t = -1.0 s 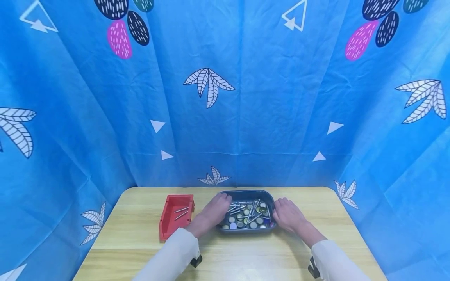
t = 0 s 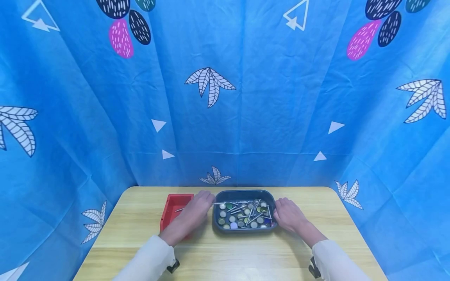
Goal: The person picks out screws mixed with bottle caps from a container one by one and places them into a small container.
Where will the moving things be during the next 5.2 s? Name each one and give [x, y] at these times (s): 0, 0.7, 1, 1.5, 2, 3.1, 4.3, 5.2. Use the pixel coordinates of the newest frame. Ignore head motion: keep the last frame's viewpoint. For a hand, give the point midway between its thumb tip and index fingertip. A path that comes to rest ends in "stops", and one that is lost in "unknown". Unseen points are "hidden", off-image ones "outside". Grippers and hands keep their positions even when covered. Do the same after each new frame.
long silver screw: [219, 203] [200, 203] [192, 203] [183, 202] [185, 205] [186, 211] hidden [182, 214]
left hand: [211, 205] [192, 209] [184, 206] [173, 206] [175, 208] [184, 216] [192, 199] [229, 205]

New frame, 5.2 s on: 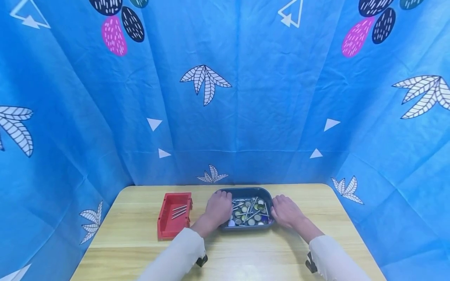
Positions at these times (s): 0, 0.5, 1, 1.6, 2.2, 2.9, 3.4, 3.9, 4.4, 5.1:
long silver screw: hidden hidden hidden hidden [246, 208] [243, 201] [234, 201] [219, 201] [203, 201] [185, 199]
left hand: [226, 203] [238, 209] [241, 217] [243, 217] [239, 215] [228, 204] [220, 204] [210, 203] [197, 205] [175, 204]

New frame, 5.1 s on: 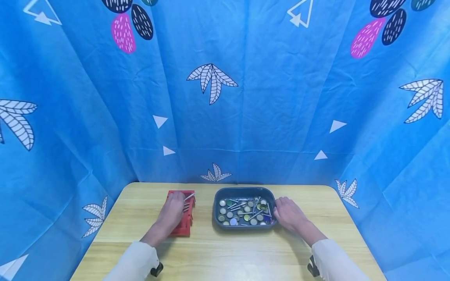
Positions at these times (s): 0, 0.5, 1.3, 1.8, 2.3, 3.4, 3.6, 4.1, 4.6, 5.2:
long silver screw: [188, 197] [185, 199] [187, 204] hidden hidden [183, 207] stops
left hand: [178, 202] [175, 205] [180, 211] [180, 204] [183, 197] [227, 199] [232, 202] [236, 206] stops

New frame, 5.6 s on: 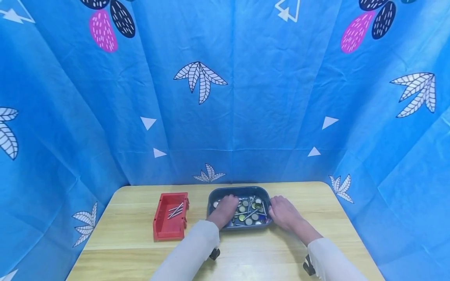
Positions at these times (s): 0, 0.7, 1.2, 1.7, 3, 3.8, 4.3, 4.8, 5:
long silver screw: hidden [239, 202] [236, 202] [231, 204] [212, 206] [192, 205] [182, 202] [179, 204] [179, 206]
left hand: [231, 207] [231, 205] [227, 205] [223, 207] [207, 206] [186, 208] [174, 205] [170, 207] [172, 211]

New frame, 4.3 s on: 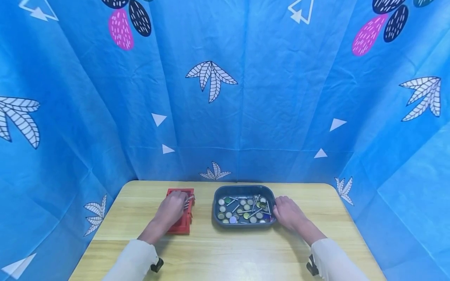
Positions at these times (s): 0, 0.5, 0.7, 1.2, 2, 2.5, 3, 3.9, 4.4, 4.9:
long silver screw: [189, 198] [186, 200] [186, 201] [186, 203] hidden hidden hidden [183, 212] stops
left hand: [181, 200] [178, 202] [179, 206] [182, 211] [180, 205] [181, 196] [196, 186] [235, 197] [243, 206] [247, 209]

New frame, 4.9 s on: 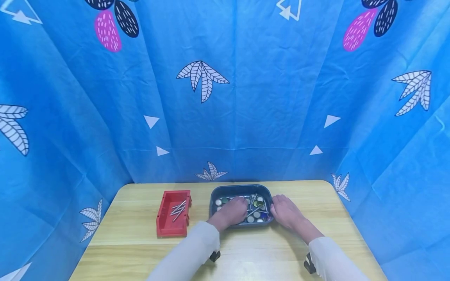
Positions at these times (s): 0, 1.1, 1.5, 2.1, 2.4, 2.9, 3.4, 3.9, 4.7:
long silver screw: hidden hidden hidden [244, 204] [242, 203] [239, 202] [239, 202] [231, 202] [214, 203]
left hand: [244, 209] [243, 211] [242, 211] [234, 213] [230, 208] [229, 203] [227, 201] [221, 203] [207, 204]

